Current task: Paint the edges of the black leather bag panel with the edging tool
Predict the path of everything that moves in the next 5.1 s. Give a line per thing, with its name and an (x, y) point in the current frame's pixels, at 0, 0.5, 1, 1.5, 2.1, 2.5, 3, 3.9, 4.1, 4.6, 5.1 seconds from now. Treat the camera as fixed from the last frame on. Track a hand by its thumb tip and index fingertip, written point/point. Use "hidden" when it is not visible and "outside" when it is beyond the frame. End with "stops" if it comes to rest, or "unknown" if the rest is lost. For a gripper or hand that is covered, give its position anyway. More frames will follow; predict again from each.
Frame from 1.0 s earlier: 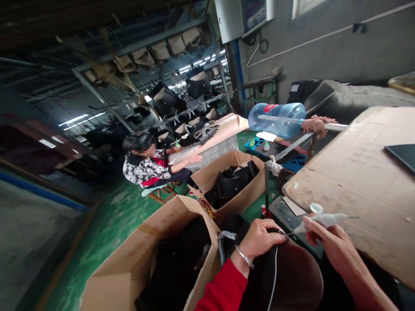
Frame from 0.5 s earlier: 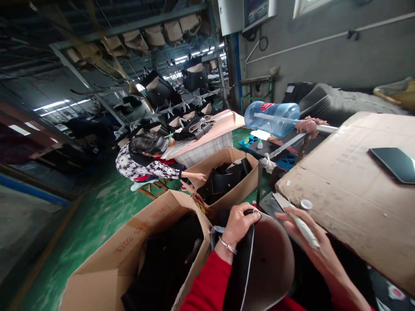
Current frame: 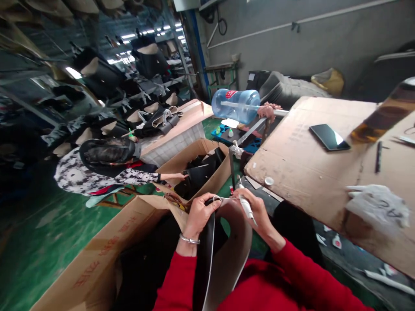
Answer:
white edging tool: (245, 203) (273, 201) (306, 193) (302, 189) (288, 192) (276, 193) (275, 192) (238, 229) (235, 224) (236, 226) (240, 227)
black leather bag with beige lining: (222, 251) (226, 248) (240, 240) (248, 242) (242, 248) (240, 250) (241, 253) (210, 240) (207, 235) (210, 236) (213, 239)
left hand: (222, 202)/(222, 201) (224, 200)/(224, 200) (239, 199)/(237, 199) (248, 197)/(245, 196) (244, 199)/(243, 198) (242, 200)/(241, 198) (241, 202)/(240, 201) (208, 210)/(209, 210) (204, 210)/(206, 209) (207, 210)/(209, 209) (209, 215)/(211, 211)
right hand: (235, 201)/(234, 198) (257, 194)/(256, 183) (289, 187)/(287, 185) (286, 185)/(283, 185) (277, 191)/(270, 194) (264, 193)/(259, 198) (264, 191)/(258, 194) (227, 227)/(224, 218) (227, 224)/(224, 215) (227, 226)/(225, 216) (228, 226)/(227, 217)

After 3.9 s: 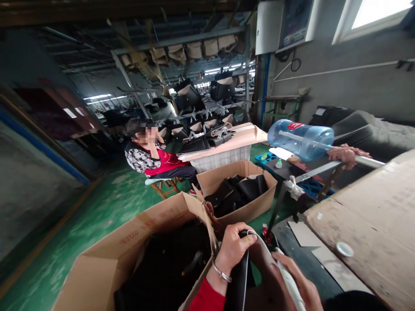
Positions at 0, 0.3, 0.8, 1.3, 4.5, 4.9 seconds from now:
white edging tool: (290, 285) (285, 277) (288, 279) (292, 285) hidden outside
black leather bag with beige lining: (254, 276) (250, 268) (253, 271) (257, 278) (235, 252) (268, 246)
left hand: (257, 239)/(258, 240) (252, 237)/(252, 237) (254, 239)/(256, 239) (255, 246)/(259, 243) (227, 210)/(227, 207) (207, 206)/(202, 202)

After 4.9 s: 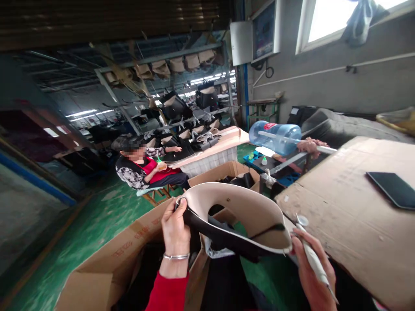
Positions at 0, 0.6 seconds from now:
white edging tool: (314, 262) (292, 245)
black leather bag with beige lining: (235, 223) (221, 262)
left hand: (185, 198)/(182, 198) (182, 243)/(175, 242)
right hand: (292, 242)/(295, 234) (277, 234)/(278, 226)

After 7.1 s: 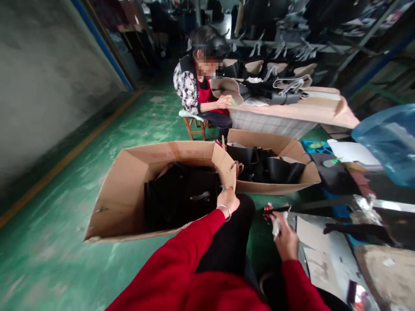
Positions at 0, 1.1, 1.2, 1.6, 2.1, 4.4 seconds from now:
white edging tool: (277, 226) (231, 168) (231, 168) (232, 167) (231, 167) outside
black leather bag with beige lining: hidden (199, 186) (199, 186) (203, 187) (206, 185) outside
large cardboard box with red lettering: (165, 190) (162, 184) (161, 182) (163, 176) (162, 179) (157, 232)
left hand: (233, 200)/(233, 194) (201, 184)/(198, 185) (198, 180)/(195, 179) (203, 174)/(201, 172) (207, 189)/(204, 191) (385, 278)/(301, 278)
right hand: (273, 227)/(270, 216) (229, 173)/(229, 162) (229, 173)/(230, 162) (230, 172)/(230, 161) (229, 171)/(229, 161) outside

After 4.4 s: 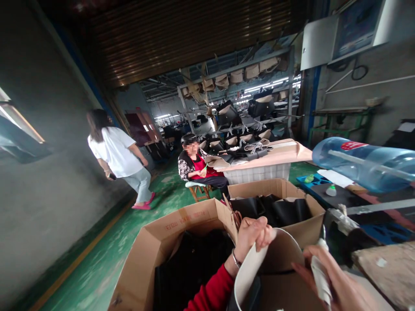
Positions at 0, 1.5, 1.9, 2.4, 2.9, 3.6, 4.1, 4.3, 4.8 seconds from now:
white edging tool: (320, 276) outside outside outside outside outside outside outside outside
black leather bag with beige lining: (272, 272) (274, 297) outside outside outside outside outside outside outside
left hand: (256, 215)/(257, 248) (263, 228)/(257, 260) (266, 250)/(254, 278) unknown
right hand: (311, 273)/(306, 257) (304, 290)/(317, 288) (319, 282)/(328, 290) (318, 288)/(321, 292) (336, 285)/(339, 289) (336, 303)/(346, 297) outside outside outside

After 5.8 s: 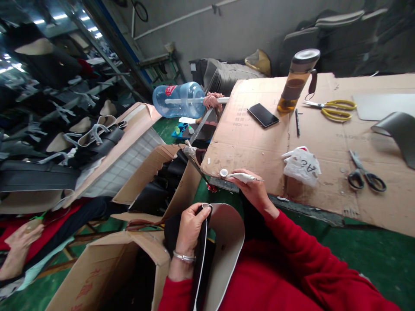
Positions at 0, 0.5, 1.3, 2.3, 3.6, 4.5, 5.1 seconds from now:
white edging tool: (243, 178) (251, 168) (239, 187) (234, 185) (249, 185) (253, 171) (239, 188)
black leather bag with beige lining: (217, 255) (218, 256) (216, 262) (219, 264) (210, 256) (213, 260) (214, 263)
left hand: (212, 208)/(210, 208) (217, 211)/(215, 211) (220, 216)/(218, 216) (220, 217)/(220, 221) (201, 211)/(200, 214) (204, 211)/(202, 214) (205, 213)/(201, 218)
right hand: (231, 178)/(231, 177) (240, 168)/(239, 169) (230, 191)/(231, 198) (224, 190)/(228, 200) (231, 185)/(228, 177) (240, 171)/(239, 172) (228, 194)/(225, 197)

